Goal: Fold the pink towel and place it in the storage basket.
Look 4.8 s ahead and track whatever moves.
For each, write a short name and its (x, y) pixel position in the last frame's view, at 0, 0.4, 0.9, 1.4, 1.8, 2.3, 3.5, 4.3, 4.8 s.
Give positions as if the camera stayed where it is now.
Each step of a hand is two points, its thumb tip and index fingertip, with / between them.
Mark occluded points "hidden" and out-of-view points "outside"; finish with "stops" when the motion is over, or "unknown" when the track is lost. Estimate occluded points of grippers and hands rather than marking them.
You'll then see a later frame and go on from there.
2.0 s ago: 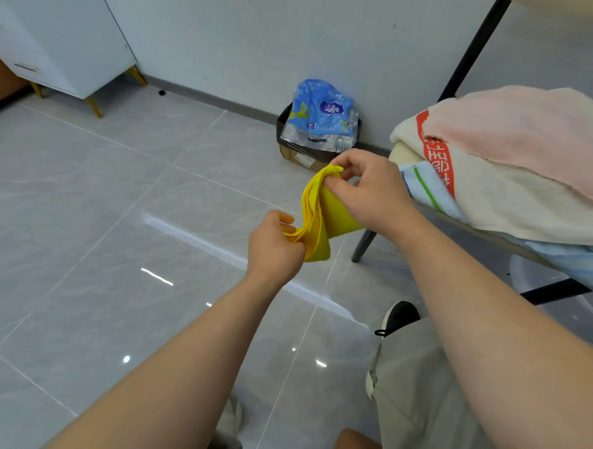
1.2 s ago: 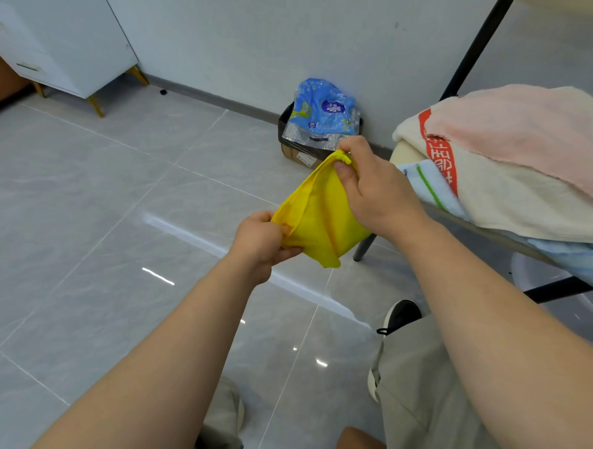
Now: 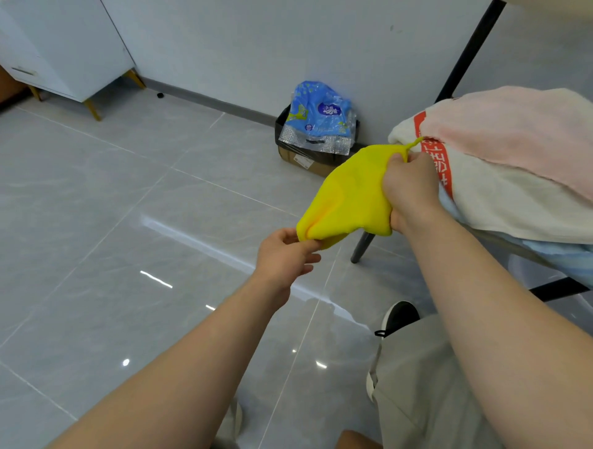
yellow cloth: (352, 194) (357, 193) (354, 196) (353, 200) (345, 197) (345, 199) (324, 209) (318, 203) (306, 198)
left hand: (320, 244)/(310, 236) (302, 234)/(296, 220) (300, 217)/(301, 219) (308, 222)/(308, 228) (293, 203)/(300, 205) (298, 221)/(298, 228) (281, 200)/(275, 196) (281, 215)/(270, 202) (265, 199)/(248, 199)
right hand: (398, 154)/(397, 154) (401, 153)/(402, 152) (404, 150)/(404, 149) (399, 145)/(403, 144) (401, 143)/(403, 143) (396, 140)/(399, 141) (362, 144)/(364, 140) (365, 157)/(367, 163) (354, 159)/(352, 158)

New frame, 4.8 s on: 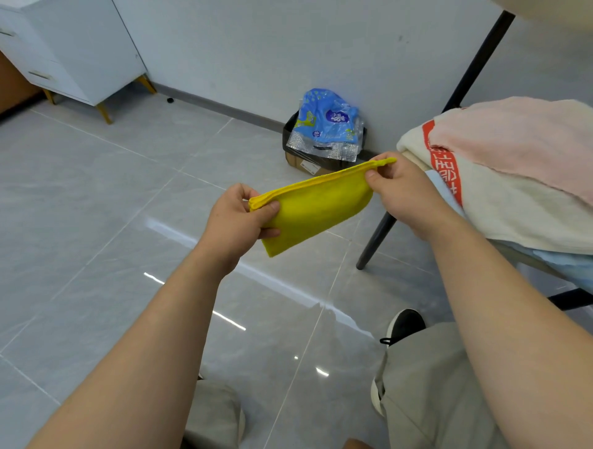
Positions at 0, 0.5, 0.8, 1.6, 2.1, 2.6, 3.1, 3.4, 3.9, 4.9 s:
yellow cloth: (317, 204) (323, 211) (312, 215) (311, 197) (307, 196) (307, 201) (312, 220) (303, 229) (267, 260) outside
left hand: (276, 204)/(259, 204) (276, 194)/(280, 196) (265, 186)/(264, 191) (263, 192)/(267, 186) (240, 183)/(236, 174) (228, 191)/(238, 191) (263, 213)/(259, 201) (259, 230)/(257, 222) (221, 269)/(221, 259) outside
right hand: (365, 167)/(363, 165) (373, 149)/(374, 151) (345, 189)/(340, 192) (354, 185)/(340, 186) (371, 179)/(359, 167) (376, 175)/(358, 178) (346, 202)/(343, 200) (336, 214)/(337, 217) (311, 249)/(307, 250) outside

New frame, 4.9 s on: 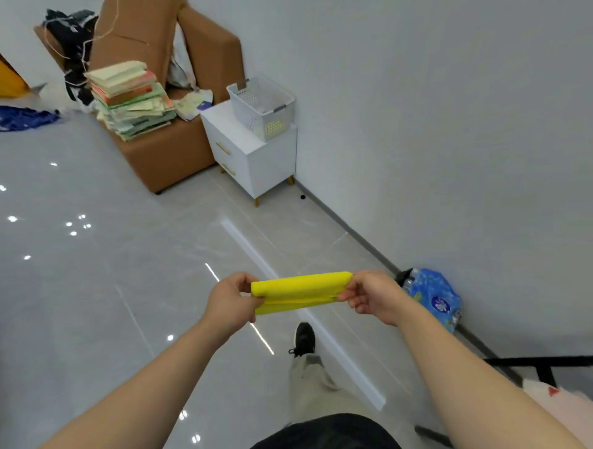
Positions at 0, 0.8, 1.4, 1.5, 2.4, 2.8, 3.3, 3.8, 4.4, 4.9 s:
yellow cloth: (300, 291) (264, 92) (251, 75) (249, 81) (249, 107) (248, 109) (250, 106) (250, 106) hidden hidden
left hand: (258, 303)/(260, 291) (246, 101)/(250, 94) (244, 86)/(246, 86) (245, 91)/(246, 92) (248, 115)/(245, 119) (250, 116)/(245, 119) (242, 80)/(241, 73) (257, 64)/(258, 73) (356, 218)/(354, 228) (534, 442)/(514, 436)
right hand: (351, 287)/(346, 287) (288, 96)/(281, 92) (262, 75)/(260, 75) (259, 83)/(258, 82) (260, 104)/(258, 104) (260, 105)/(258, 105) (264, 76)/(264, 80) (280, 66)/(280, 75) (379, 241)/(368, 240) outside

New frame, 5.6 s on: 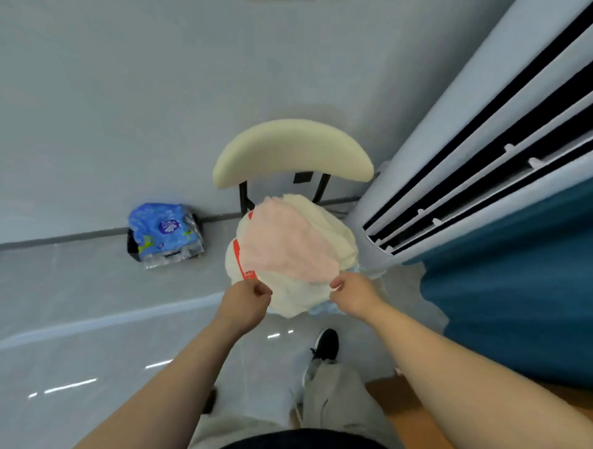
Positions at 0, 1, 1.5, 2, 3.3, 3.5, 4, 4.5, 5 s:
pink towel: (285, 243) (281, 245) (294, 286) (258, 367) (216, 367) (211, 364) (198, 361) (231, 359) (226, 360)
left hand: (265, 298)/(268, 303) (300, 323)/(300, 316) (342, 371)/(304, 355) (272, 415)/(272, 407) (208, 382)/(209, 378) (187, 387)/(202, 375) (174, 400)/(185, 378) (220, 385)/(188, 369) (213, 381)/(214, 383)
right hand: (333, 296)/(331, 287) (317, 271)/(316, 270) (330, 314)/(321, 312) (257, 400)/(266, 397) (241, 379)/(240, 364) (224, 367)/(225, 360) (213, 356)/(205, 366) (225, 376)/(212, 374) (226, 362)/(213, 347)

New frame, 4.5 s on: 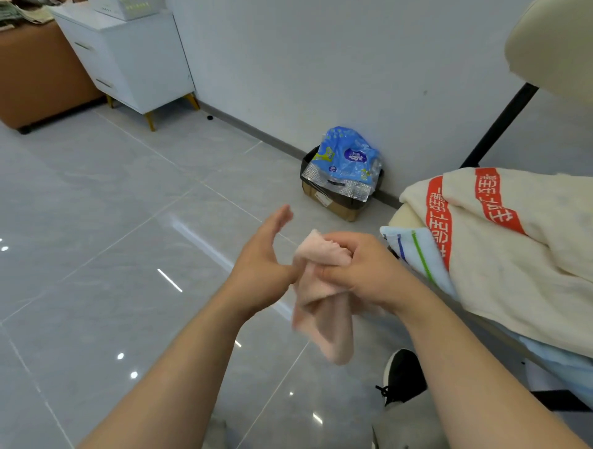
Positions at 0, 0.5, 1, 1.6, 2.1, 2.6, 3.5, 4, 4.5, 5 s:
pink towel: (324, 292) (315, 288) (334, 280) (316, 279) (322, 285) (310, 279) (311, 275) (318, 270) (319, 287) (312, 284)
left hand: (302, 272)/(291, 206) (299, 256)/(299, 257) (320, 276)/(329, 241) (275, 242)/(289, 234) (295, 243)/(297, 240) (271, 234)/(257, 224) (261, 260)/(291, 261) (290, 269)/(287, 246) (313, 259)/(311, 269) (295, 265)/(312, 260)
right hand: (317, 271)/(309, 244) (330, 261)/(334, 226) (333, 241)/(338, 213) (328, 243)/(329, 226) (327, 248)/(331, 252) (350, 240)/(364, 265) (370, 240)/(359, 237) (356, 243)/(333, 237) (343, 243)/(328, 240) (358, 284)/(361, 287)

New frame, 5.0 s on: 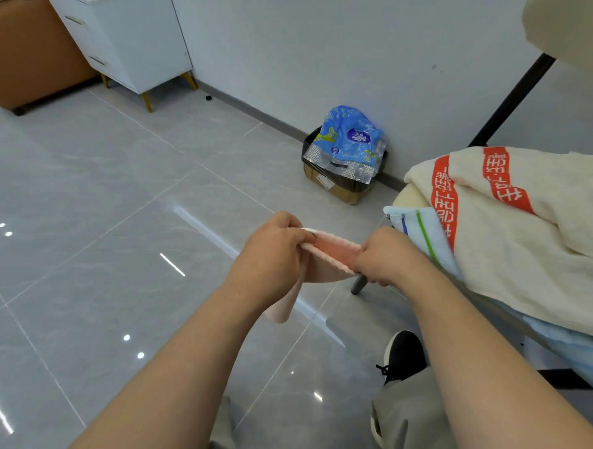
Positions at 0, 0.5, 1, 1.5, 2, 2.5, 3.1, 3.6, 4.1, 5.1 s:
pink towel: (313, 264) (344, 284) (347, 272) (339, 268) (327, 269) (306, 269) (311, 273) (307, 291) (321, 255) (368, 244)
left hand: (297, 244)/(314, 239) (323, 271)/(311, 273) (337, 273)/(336, 269) (314, 251)/(308, 255) (301, 238)/(304, 226) (293, 227)/(286, 229) (311, 242)/(305, 244) (320, 250)/(303, 253) (322, 243)/(313, 232) (309, 255)/(299, 253)
right hand: (360, 264)/(363, 267) (389, 228)/(371, 224) (380, 227)/(367, 220) (377, 220)/(363, 218) (395, 228)/(375, 221) (336, 251)/(336, 237) (331, 267)/(320, 229) (312, 250)/(317, 249) (350, 198)/(350, 203) (444, 180)/(447, 183)

